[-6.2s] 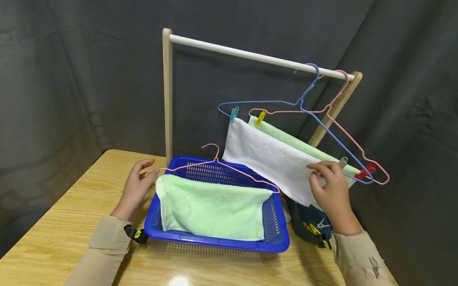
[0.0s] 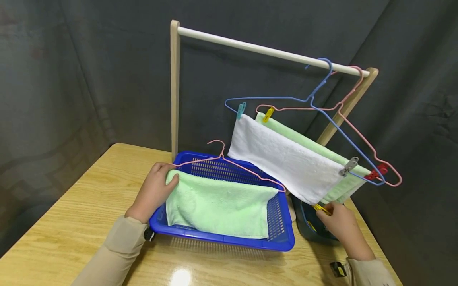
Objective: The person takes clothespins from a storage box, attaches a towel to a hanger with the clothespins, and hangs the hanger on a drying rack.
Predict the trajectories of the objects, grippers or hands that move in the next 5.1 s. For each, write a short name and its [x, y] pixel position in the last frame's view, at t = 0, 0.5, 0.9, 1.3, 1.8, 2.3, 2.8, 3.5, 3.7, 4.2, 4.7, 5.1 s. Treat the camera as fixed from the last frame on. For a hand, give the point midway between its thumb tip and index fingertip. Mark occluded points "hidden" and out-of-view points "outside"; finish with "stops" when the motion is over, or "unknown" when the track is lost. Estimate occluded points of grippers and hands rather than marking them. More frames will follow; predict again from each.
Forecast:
pink wire hanger: [221, 159] [222, 159] [221, 159] [221, 159] [222, 159] [221, 160] [222, 160] [222, 159] [221, 159] [222, 157] [225, 151] [229, 149]
yellow clothespin: [321, 209] [324, 207] [323, 205] [318, 200] [306, 196] [299, 196] [297, 195] [294, 194] [295, 195] [295, 194] [291, 192] [289, 191]
left hand: [177, 172] [177, 172] [176, 172] [176, 172] [177, 172] [178, 174] [190, 161] [198, 161] [196, 164] [194, 165] [193, 160] [195, 158]
right hand: [327, 213] [328, 210] [326, 208] [321, 202] [312, 193] [304, 190] [301, 187] [299, 187] [299, 187] [298, 190] stops

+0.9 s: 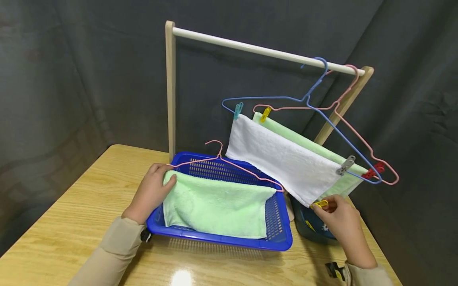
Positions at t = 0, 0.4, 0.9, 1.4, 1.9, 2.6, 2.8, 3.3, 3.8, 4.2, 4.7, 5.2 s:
pink wire hanger: [219, 160] [219, 160] [219, 159] [219, 160] [219, 160] [219, 159] [219, 159] [219, 158] [222, 151] [226, 150] [231, 150] [232, 140]
light green towel: [216, 207] [216, 207] [216, 206] [216, 207] [216, 207] [215, 207] [216, 207] [215, 207] [215, 207] [216, 206] [216, 205] [221, 197]
yellow clothespin: [321, 204] [316, 199] [304, 195] [297, 196] [295, 194] [292, 194] [292, 194] [293, 194] [289, 192] [287, 191] [288, 188] [296, 188]
left hand: [174, 172] [174, 173] [174, 173] [175, 174] [187, 161] [196, 162] [194, 164] [191, 166] [191, 161] [192, 159] [193, 158] [192, 150]
right hand: [323, 207] [319, 202] [309, 192] [301, 189] [298, 187] [296, 187] [296, 187] [295, 189] [293, 191] [295, 191] [296, 189] [303, 187]

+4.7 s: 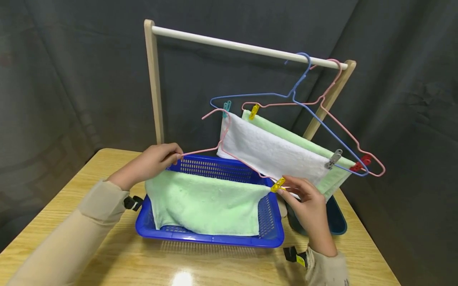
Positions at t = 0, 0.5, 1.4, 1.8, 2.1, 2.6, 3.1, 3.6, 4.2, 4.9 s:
pink wire hanger: [220, 149] [220, 139] [220, 134] [223, 136] [226, 138] [227, 139] [227, 140] [225, 135] [226, 137] [230, 138]
light green towel: [206, 205] [210, 197] [212, 191] [213, 193] [214, 195] [214, 195] [213, 197] [213, 193] [214, 193] [216, 197]
yellow clothespin: [278, 185] [285, 184] [293, 181] [293, 183] [292, 185] [290, 183] [287, 183] [291, 175] [291, 174] [295, 180]
left hand: [181, 159] [179, 151] [176, 147] [178, 148] [179, 148] [181, 148] [182, 149] [182, 149] [184, 152] [186, 152]
right hand: [285, 186] [292, 183] [304, 181] [305, 184] [304, 186] [301, 182] [296, 181] [301, 179] stops

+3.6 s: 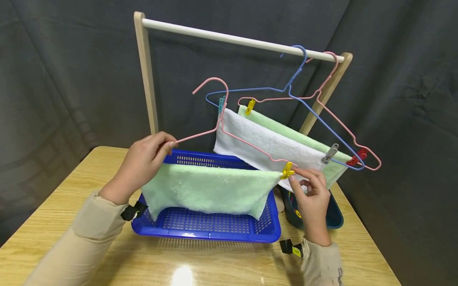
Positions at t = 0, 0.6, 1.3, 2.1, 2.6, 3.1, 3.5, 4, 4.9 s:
pink wire hanger: [220, 131] [221, 134] [226, 135] [228, 135] [230, 138] [228, 134] [227, 134] stops
left hand: [176, 146] [178, 149] [180, 148] [181, 147] [185, 150] stops
right hand: [297, 174] [294, 171] [297, 173] [292, 173] [294, 172] [298, 170] [304, 171] [306, 176] [307, 192]

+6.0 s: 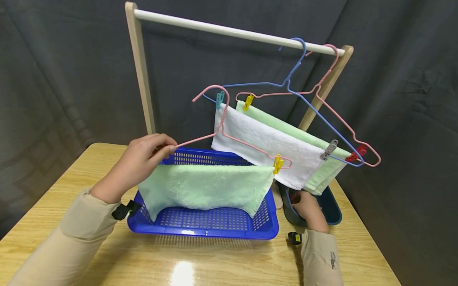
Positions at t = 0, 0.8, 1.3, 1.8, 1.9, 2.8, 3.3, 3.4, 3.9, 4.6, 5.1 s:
pink wire hanger: [220, 134] [220, 134] [219, 134] [218, 137] [217, 137] [218, 132] [219, 129] [219, 129] [224, 126] [228, 118] [237, 118]
light green towel: [205, 188] [206, 187] [206, 187] [203, 187] [202, 188] [202, 185] [202, 185] [202, 185] [205, 183] [209, 180] [215, 181]
yellow clothespin: [278, 164] [277, 165] [277, 163] [272, 172] [273, 171] [271, 163] [276, 163] [275, 163] [283, 159] [289, 152] [296, 154]
red clothespin: hidden hidden hidden [298, 209] [297, 208] [297, 201] [301, 199] [301, 199] [298, 194] [285, 185] [271, 175]
left hand: [176, 149] [177, 149] [177, 149] [174, 146] [173, 147] [165, 148] [165, 145] [165, 145] [169, 144] [172, 141] [180, 139]
right hand: [295, 206] [298, 209] [298, 205] [298, 201] [298, 201] [303, 198] [305, 195] [306, 194] [303, 189] [291, 180] [279, 171]

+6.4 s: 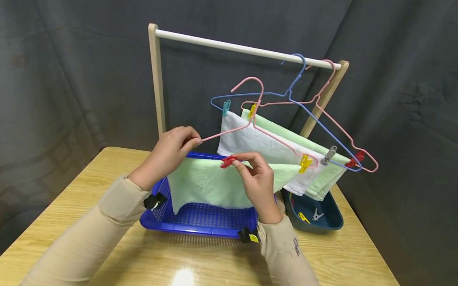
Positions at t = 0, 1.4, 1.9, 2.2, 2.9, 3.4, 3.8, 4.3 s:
light green towel: [228, 184] [225, 189] [223, 192] [221, 191] stops
yellow clothespin: [305, 164] [304, 163] [305, 162] [303, 163] [302, 166] [302, 167] [300, 169] [297, 169]
red clothespin: [228, 162] [201, 159] [198, 161] [196, 160] [196, 160] [196, 160] [194, 162] [192, 162]
right hand: [237, 160] [206, 156] [202, 157] [200, 156] [200, 154] [200, 155] [199, 156] [206, 158]

